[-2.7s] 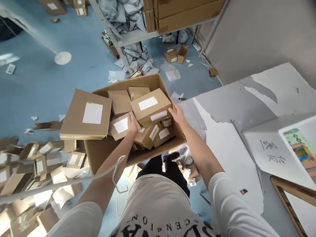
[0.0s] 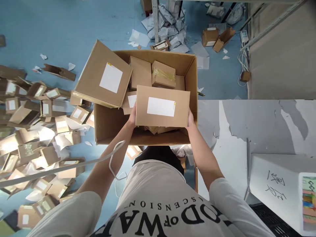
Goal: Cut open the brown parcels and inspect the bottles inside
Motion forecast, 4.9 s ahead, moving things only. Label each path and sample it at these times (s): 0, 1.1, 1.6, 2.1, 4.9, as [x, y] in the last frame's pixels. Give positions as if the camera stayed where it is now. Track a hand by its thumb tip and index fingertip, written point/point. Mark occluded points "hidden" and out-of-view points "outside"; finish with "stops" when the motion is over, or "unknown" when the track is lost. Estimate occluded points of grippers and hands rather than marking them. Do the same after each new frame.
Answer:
brown cardboard parcel with white labels: [162, 107] hidden [168, 116] [227, 161] [226, 179]

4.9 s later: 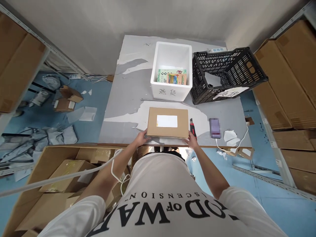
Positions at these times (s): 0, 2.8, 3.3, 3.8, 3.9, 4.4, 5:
brown cardboard parcel with white labels: [168, 123] [167, 121] [169, 115] [168, 119] stops
red and black utility knife: [193, 128] [193, 128] [193, 128] [193, 128] [193, 130] [202, 115] [163, 117]
left hand: [151, 137]/[151, 131] [153, 135]/[152, 133] [151, 118]/[147, 127] [151, 120]/[149, 128] [151, 120]/[149, 126] [160, 133]/[160, 124] [162, 132]/[163, 124]
right hand: [182, 139]/[185, 131] [181, 136]/[182, 131] [188, 120]/[190, 125] unknown

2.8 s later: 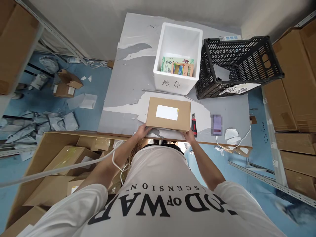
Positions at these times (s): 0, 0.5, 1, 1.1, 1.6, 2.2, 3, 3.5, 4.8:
brown cardboard parcel with white labels: [168, 115] [171, 108] [170, 112] stops
red and black utility knife: [194, 125] [194, 125] [194, 125] [196, 123] [202, 108] [152, 108] [211, 113] [204, 119] [204, 129]
left hand: [152, 128]/[151, 126] [151, 111]/[148, 120] [151, 113]/[149, 121] [151, 113]/[149, 119] [160, 126]/[161, 117] [162, 125]/[163, 118] [163, 125]/[163, 117] [168, 129]/[167, 105] unknown
right hand: [181, 131]/[183, 125] [190, 115]/[192, 120] unknown

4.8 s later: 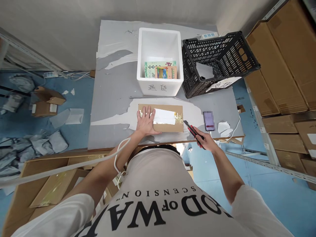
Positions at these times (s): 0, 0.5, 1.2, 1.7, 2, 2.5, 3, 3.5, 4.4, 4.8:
red and black utility knife: [194, 133] [202, 144] [187, 119] [170, 98] [182, 112] [178, 137] [181, 104] [187, 120] stops
right hand: [195, 135]/[192, 126] [200, 144]/[200, 135] [187, 118]/[187, 116] [169, 97]/[171, 96] [180, 113]/[182, 109] [178, 136]/[179, 132] [180, 104]/[181, 104] [186, 120]/[187, 112] [186, 125]/[186, 114] [187, 125]/[185, 115]

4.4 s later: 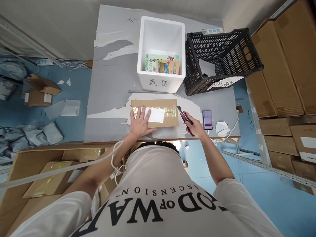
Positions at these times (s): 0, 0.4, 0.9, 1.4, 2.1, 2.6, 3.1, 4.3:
red and black utility knife: [186, 119] [184, 118] [184, 121] [187, 133] [184, 122] [184, 128] stops
right hand: [185, 122]/[186, 112] [186, 123]/[185, 113] [189, 127]/[184, 117] [191, 139]/[187, 128] [185, 127]/[188, 119] [166, 107]/[163, 101] [164, 105]/[159, 99] [168, 133]/[167, 130]

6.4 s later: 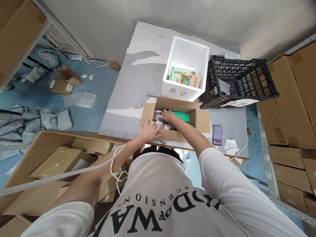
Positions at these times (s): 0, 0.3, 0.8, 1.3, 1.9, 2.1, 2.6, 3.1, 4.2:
brown cardboard parcel with white labels: [175, 120] [177, 121] [171, 114] [156, 100] stops
green and white product box: [180, 117] [180, 120] [180, 117] [225, 124] [213, 140] [213, 141] [215, 142] [208, 139] [213, 154]
left hand: [162, 136]/[159, 130] [162, 136]/[159, 131] [160, 130]/[156, 126] [146, 114]/[143, 109] [175, 136]/[179, 135] [178, 136]/[185, 134] [184, 137]/[180, 135] [179, 139]/[180, 128] [186, 145]/[183, 119]
right hand: [165, 121]/[159, 120] [164, 121]/[160, 121] [168, 114]/[165, 108] [201, 125]/[202, 115] [182, 140]/[181, 133] [186, 141]/[184, 134] [191, 136]/[186, 137] [189, 134]/[182, 134] [221, 120]/[221, 108]

